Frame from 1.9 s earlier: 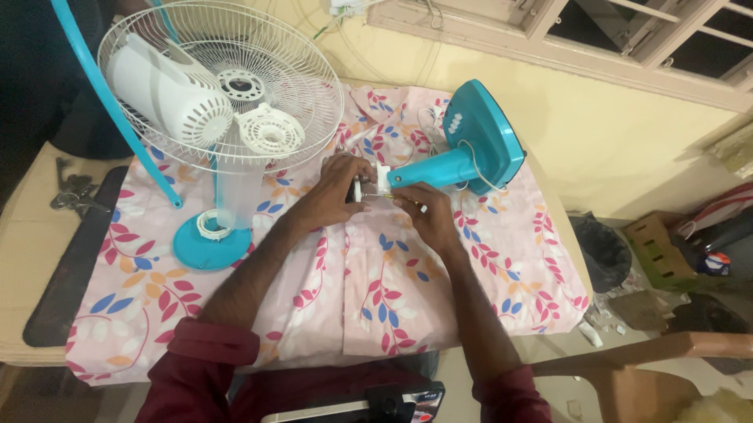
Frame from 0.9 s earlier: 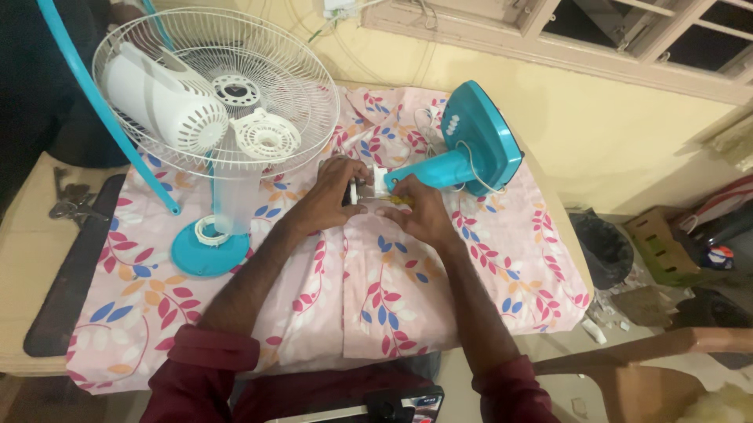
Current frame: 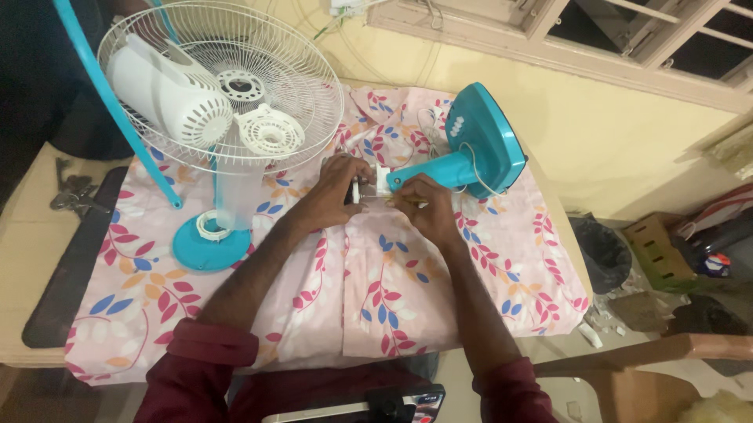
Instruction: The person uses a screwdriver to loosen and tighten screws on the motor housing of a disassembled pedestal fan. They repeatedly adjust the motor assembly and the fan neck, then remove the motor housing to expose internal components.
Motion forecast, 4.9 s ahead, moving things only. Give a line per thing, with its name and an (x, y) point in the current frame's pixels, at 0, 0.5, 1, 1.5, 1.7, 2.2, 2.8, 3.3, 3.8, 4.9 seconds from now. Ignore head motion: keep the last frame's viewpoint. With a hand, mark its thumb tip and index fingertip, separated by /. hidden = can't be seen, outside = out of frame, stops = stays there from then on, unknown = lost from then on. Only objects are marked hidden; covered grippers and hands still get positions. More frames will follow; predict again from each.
small yellow screwdriver: (394, 197) (393, 198) (389, 198) (393, 198) (390, 197) (392, 199) (380, 198) (380, 200) (377, 202) (382, 198)
right hand: (391, 201)/(396, 193) (392, 210)/(398, 192) (391, 203)/(394, 196) (387, 204)/(397, 195) (390, 202)/(394, 189) (385, 202)/(396, 197) (383, 200)/(385, 196) (384, 197)/(385, 195) (382, 203)/(381, 200) (369, 206)/(372, 194)

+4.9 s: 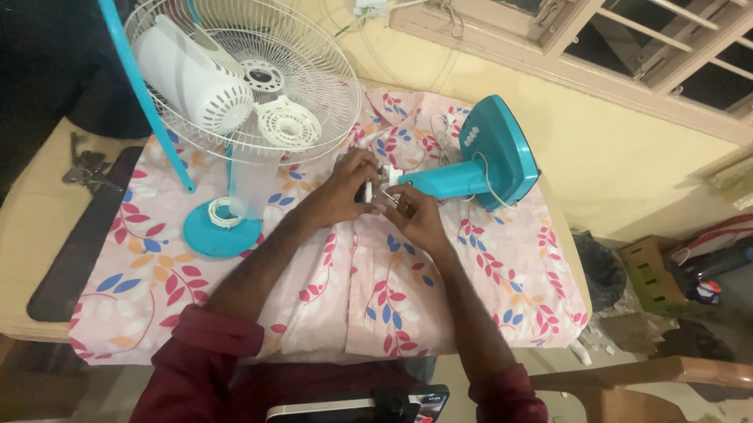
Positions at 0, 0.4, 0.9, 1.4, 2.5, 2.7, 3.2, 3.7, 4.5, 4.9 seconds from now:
teal fan stand with motor: (454, 180) (452, 181) (452, 181) (455, 181) (468, 179) (468, 179) (470, 179) (466, 183) stops
small yellow screwdriver: (395, 201) (393, 199) (379, 195) (398, 203) (401, 205) (397, 205) (399, 204) (394, 204) (393, 207) hidden
left hand: (381, 214)/(374, 186) (376, 216)/(374, 176) (376, 208)/(374, 179) (371, 202)/(374, 183) (372, 210)/(376, 189) (372, 211)/(375, 189) (374, 210)/(376, 188) (377, 207)/(377, 187) (380, 212)/(379, 185) (369, 180)/(361, 155)
right hand: (381, 208)/(385, 197) (378, 206)/(378, 186) (375, 205)/(375, 183) (393, 206)/(399, 197) (397, 210)/(399, 202) (396, 208)/(399, 201) (398, 207)/(399, 201) (398, 206)/(397, 202) (395, 207)/(392, 205) (455, 173)/(457, 200)

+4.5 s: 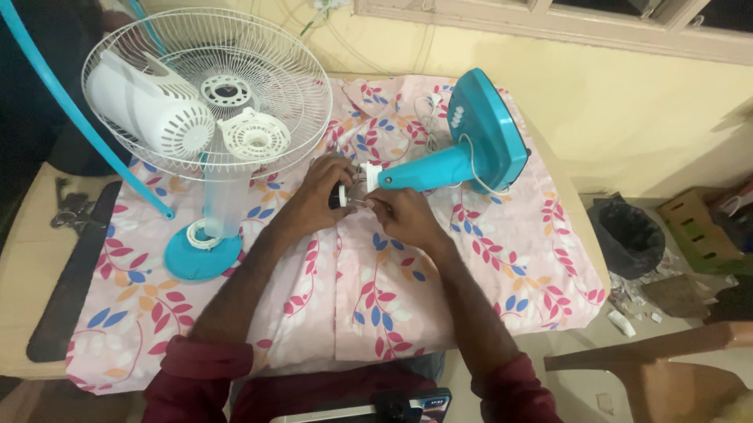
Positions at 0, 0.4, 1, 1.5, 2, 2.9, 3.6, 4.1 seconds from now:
teal fan stand with motor: (442, 167) (439, 167) (441, 161) (448, 163) (456, 146) (452, 155) (440, 150) (451, 147)
left hand: (355, 211)/(347, 184) (337, 179)/(326, 155) (330, 174)/(331, 188) (330, 169)/(332, 190) (348, 203)/(347, 170) (325, 195)/(339, 163) (330, 195)/(332, 154) (336, 204)/(340, 158)
right hand: (371, 203)/(368, 201) (432, 159)/(438, 187) (426, 166)/(427, 168) (454, 158)/(440, 159) (468, 149)/(449, 150) (452, 146)/(449, 155) (432, 133)/(428, 144) (447, 134)/(446, 141)

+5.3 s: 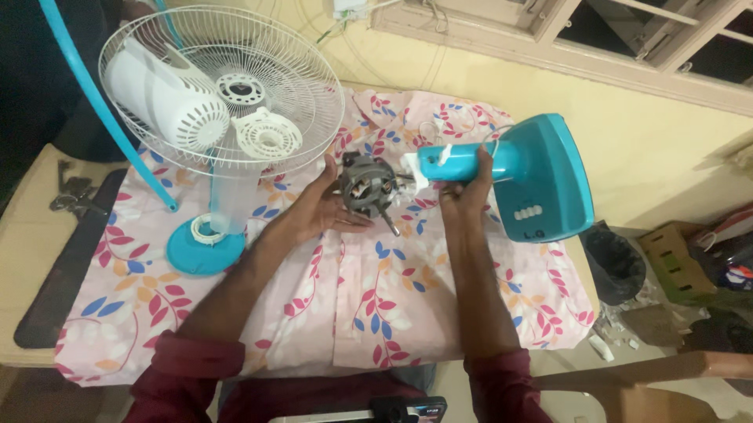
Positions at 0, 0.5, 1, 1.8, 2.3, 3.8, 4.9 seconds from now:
teal fan stand with motor: (471, 162) (431, 154) stops
left hand: (324, 163)/(362, 184) (330, 167)/(340, 174) (339, 174)/(341, 185) (334, 169)/(346, 183) (334, 169)/(346, 188) (330, 164)/(344, 178) (323, 160)/(338, 182)
right hand: (482, 149)/(471, 157) (433, 137)/(415, 145) (419, 156)/(433, 186) (433, 221)/(455, 234) (410, 135)/(416, 121) (412, 249)/(412, 218) (407, 195)/(412, 196)

